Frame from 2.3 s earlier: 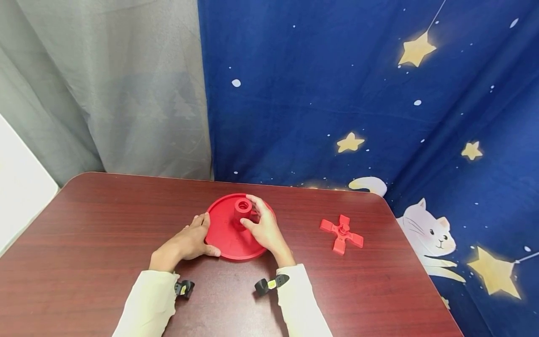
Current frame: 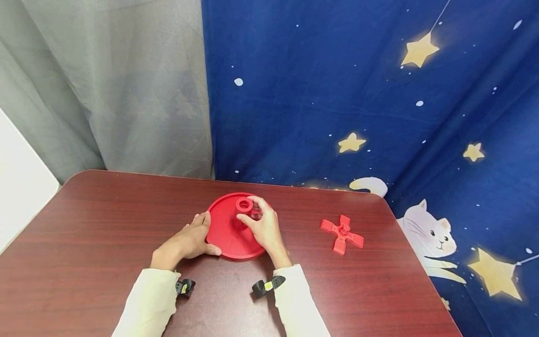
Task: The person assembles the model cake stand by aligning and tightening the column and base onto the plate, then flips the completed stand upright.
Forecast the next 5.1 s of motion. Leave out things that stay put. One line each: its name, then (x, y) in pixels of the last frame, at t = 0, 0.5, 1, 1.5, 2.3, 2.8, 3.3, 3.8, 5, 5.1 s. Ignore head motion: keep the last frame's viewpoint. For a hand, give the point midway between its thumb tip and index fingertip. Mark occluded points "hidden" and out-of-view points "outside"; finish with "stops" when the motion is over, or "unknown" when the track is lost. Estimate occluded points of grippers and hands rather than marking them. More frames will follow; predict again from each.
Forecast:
red cross-shaped base: (342, 234) (342, 234) (342, 234) (342, 234) (344, 239) (340, 227) (314, 217) (274, 206) (239, 201) (239, 202)
right hand: (236, 207) (258, 211) (317, 214) (351, 227) (351, 241) (342, 220) (315, 206) (278, 197) (230, 204) (230, 205)

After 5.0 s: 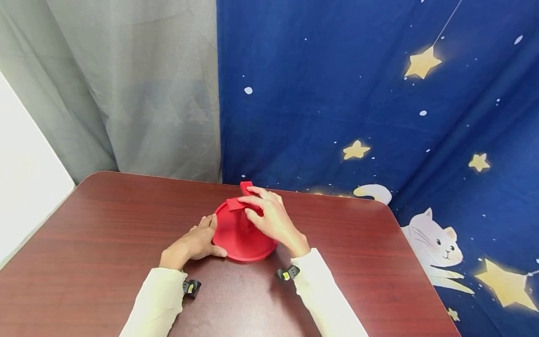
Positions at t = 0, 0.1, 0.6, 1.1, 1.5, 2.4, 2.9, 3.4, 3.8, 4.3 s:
right hand: (237, 206) (237, 207) (235, 209) (243, 203) (246, 203) (253, 203) (253, 208) (264, 198) (264, 200) (262, 207)

